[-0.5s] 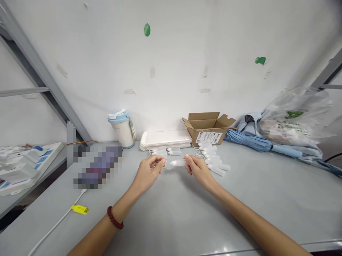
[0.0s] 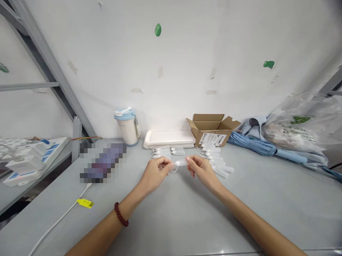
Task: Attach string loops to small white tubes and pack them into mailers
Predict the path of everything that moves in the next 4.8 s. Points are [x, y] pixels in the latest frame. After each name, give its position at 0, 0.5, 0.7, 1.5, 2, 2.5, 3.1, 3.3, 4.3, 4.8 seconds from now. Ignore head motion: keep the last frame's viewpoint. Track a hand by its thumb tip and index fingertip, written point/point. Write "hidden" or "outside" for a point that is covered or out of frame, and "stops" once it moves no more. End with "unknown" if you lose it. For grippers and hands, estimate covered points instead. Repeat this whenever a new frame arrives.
small white tube with loop: [181, 164] [181, 162] [187, 156] [179, 156] stops
small white tube with loop: hidden hidden hidden hidden hidden hidden [216, 164] [215, 163] [183, 158] [181, 160]
left hand: [176, 164]/[174, 169] [171, 160]/[171, 167] [159, 151]/[160, 155] [154, 147]/[155, 150] [155, 148]/[155, 151] [158, 149]/[158, 153] [163, 153]/[163, 157] [163, 153]/[163, 158] [174, 161]/[173, 167] [172, 159]/[172, 163]
right hand: [187, 157]/[188, 168] [187, 157]/[190, 167] [191, 152]/[197, 164] [183, 152]/[184, 157] [181, 155]/[182, 152] [198, 152]/[198, 153] [222, 166]/[215, 162] [221, 167]/[214, 162] [190, 154]/[186, 157] [187, 157]/[182, 159]

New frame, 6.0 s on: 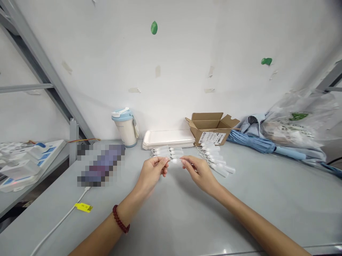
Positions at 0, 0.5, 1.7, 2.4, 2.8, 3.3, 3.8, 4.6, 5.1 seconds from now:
small white tube with loop: [221, 171] [221, 171] [221, 171] [221, 171] [218, 170] [215, 169] [189, 170] [185, 173] [185, 170]
left hand: [170, 157]/[170, 165] [170, 159]/[171, 166] [164, 154]/[165, 159] [163, 153]/[165, 159] [163, 153]/[165, 159] [165, 155]/[167, 161] [174, 160]/[175, 159] [172, 158]/[173, 163] [173, 161]/[174, 166]
right hand: [183, 160]/[179, 164] [182, 164]/[175, 164] [185, 161]/[182, 157] [184, 162]/[181, 159] [194, 163]/[191, 160] [217, 173]/[220, 170] [188, 169]/[186, 172] [181, 172]/[184, 179] [184, 170]/[181, 175]

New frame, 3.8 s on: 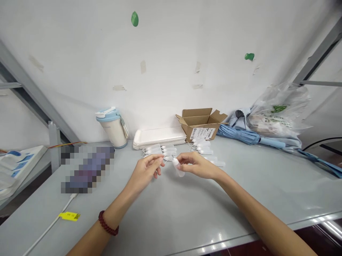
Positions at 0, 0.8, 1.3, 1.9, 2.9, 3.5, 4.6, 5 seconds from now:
small white tube with loop: [178, 167] [174, 171] [174, 168] [174, 167] [173, 165] [174, 166] [171, 162] [173, 162]
left hand: [164, 158]/[166, 158] [162, 157]/[163, 162] [163, 160]/[165, 164] [163, 159]/[166, 164] [163, 160]/[166, 166] [167, 165]/[167, 171] [154, 154]/[156, 155] [154, 154]/[155, 154]
right hand: [179, 167]/[177, 169] [172, 170]/[175, 176] [174, 168]/[172, 172] [173, 167]/[173, 175] [172, 167]/[175, 176] [173, 168]/[173, 168] [174, 163]/[173, 158] [208, 156]/[206, 155]

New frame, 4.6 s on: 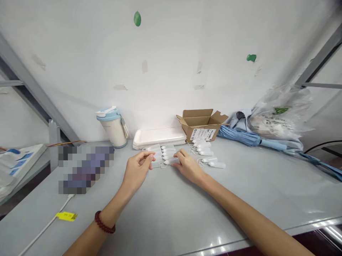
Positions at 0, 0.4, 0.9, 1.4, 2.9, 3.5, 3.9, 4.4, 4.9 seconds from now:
small white tube with loop: [209, 160] [209, 160] [209, 159] [174, 162] [170, 162] [170, 163] [171, 162] [169, 160] [169, 145]
left hand: [154, 154]/[156, 154] [154, 154]/[155, 154] [153, 154]/[153, 155] [162, 160]/[164, 157] [162, 158]/[164, 165] [164, 160]/[164, 168] [165, 160]/[166, 168] [160, 156]/[161, 161] [142, 146]/[145, 146]
right hand: [174, 163]/[173, 158] [208, 157]/[206, 156] [212, 161]/[205, 159] [177, 163]/[172, 165] [174, 159]/[169, 164] [172, 162]/[168, 167] [173, 161]/[169, 166] [174, 160]/[171, 159] [172, 145]/[171, 144]

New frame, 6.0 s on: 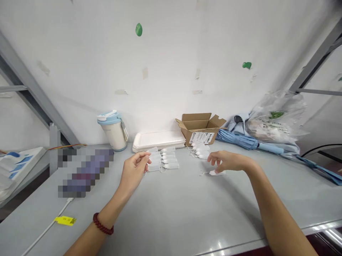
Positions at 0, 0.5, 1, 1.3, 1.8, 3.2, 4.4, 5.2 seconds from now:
small white tube with loop: [216, 172] [186, 167] [179, 170] [179, 171] [177, 173] [177, 176] [170, 167] [170, 156]
left hand: [149, 155]/[151, 156] [162, 164]/[164, 163] [164, 167]/[169, 170] [167, 166]/[167, 175] [166, 166]/[169, 173] [170, 173]/[168, 182] [165, 166]/[164, 174] [152, 156]/[152, 158]
right hand: [216, 171]/[209, 165] [183, 167]/[178, 167] [176, 172]/[171, 166] [175, 172]/[171, 167] [174, 175]/[170, 164] [176, 178]/[173, 168] [177, 169]/[174, 166] [179, 151]/[179, 156]

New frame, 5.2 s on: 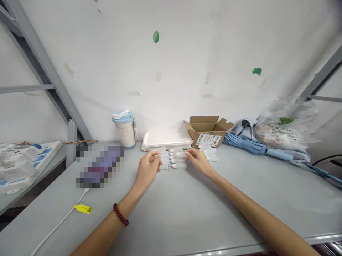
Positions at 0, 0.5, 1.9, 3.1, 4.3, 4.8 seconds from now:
small white tube with loop: [213, 159] [213, 159] [213, 157] [182, 158] [181, 163] [180, 163]
left hand: [162, 154]/[162, 156] [160, 152]/[160, 155] [164, 155]/[163, 158] [170, 159]/[172, 164] [173, 163]/[171, 172] [173, 164]/[171, 173]
right hand: [187, 152]/[186, 156] [182, 149]/[183, 150] [214, 151]/[208, 149] [189, 155]/[186, 155] [186, 162]/[183, 161] [186, 162]/[183, 161]

